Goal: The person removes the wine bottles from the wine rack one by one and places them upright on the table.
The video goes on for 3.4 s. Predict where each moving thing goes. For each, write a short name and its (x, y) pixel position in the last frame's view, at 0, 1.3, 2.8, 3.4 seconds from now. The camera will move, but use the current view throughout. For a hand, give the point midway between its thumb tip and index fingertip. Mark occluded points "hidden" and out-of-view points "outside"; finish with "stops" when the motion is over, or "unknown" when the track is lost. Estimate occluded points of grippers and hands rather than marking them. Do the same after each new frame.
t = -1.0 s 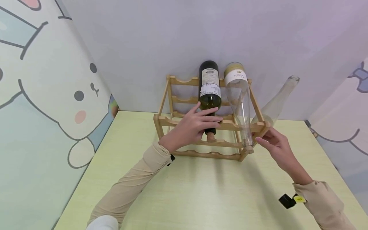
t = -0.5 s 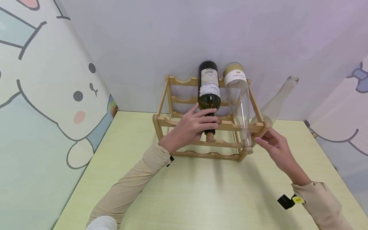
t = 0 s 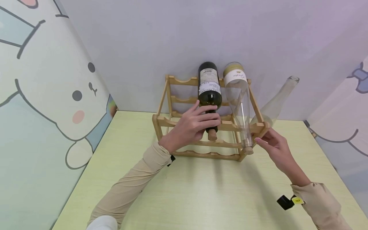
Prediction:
left hand: (212, 122) (213, 117) (209, 105) (210, 102)

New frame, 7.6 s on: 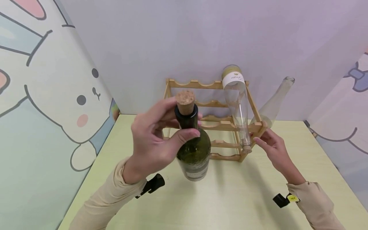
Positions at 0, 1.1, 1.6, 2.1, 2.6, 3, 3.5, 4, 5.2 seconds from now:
dark green wine bottle with cork: (193, 146) (196, 156) (199, 162) (200, 166) (201, 170) stops
left hand: (196, 118) (200, 132) (206, 140) (207, 147) (208, 152) (210, 154) (212, 156) (210, 156) (174, 135)
right hand: (258, 133) (257, 134) (257, 134) (257, 134) (258, 132) (258, 133) (258, 133) (258, 136) (268, 151)

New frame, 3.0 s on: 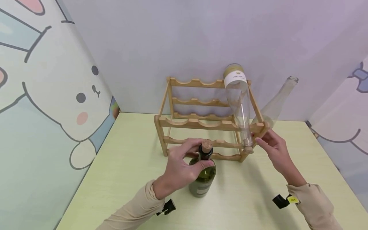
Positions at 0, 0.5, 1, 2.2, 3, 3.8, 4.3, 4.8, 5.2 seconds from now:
left hand: (212, 155) (213, 157) (211, 157) (175, 135) (154, 126) (160, 118) stops
right hand: (259, 133) (260, 133) (259, 136) (270, 152) (263, 168) (239, 173) (226, 166) (207, 161) (201, 161)

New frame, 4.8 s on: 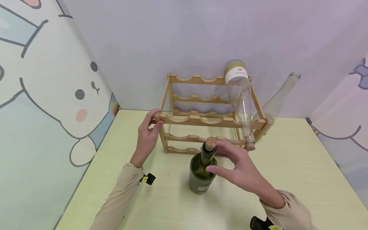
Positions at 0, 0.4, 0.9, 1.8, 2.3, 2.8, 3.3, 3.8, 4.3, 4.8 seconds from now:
dark green wine bottle with cork: (203, 169) (203, 169) (204, 169) (220, 179) (238, 181) (251, 180) (265, 180) (277, 170) (283, 161) (289, 150)
right hand: (209, 159) (203, 158) (204, 159) (225, 166) (246, 167) (263, 168) (282, 166) (295, 154) (302, 142) (310, 129)

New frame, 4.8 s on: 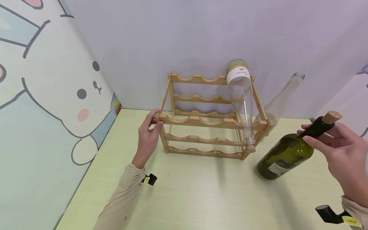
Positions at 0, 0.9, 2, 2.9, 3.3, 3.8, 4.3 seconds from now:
dark green wine bottle with cork: (291, 153) (304, 133) (300, 120) stops
right hand: (314, 131) (325, 108) (320, 95) (321, 99) (325, 107) (318, 117) (306, 126)

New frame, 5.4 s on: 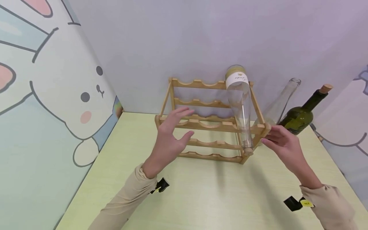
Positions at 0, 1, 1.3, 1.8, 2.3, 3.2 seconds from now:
left hand: (194, 122) (228, 132) (236, 134) (249, 135) (254, 140) (260, 126)

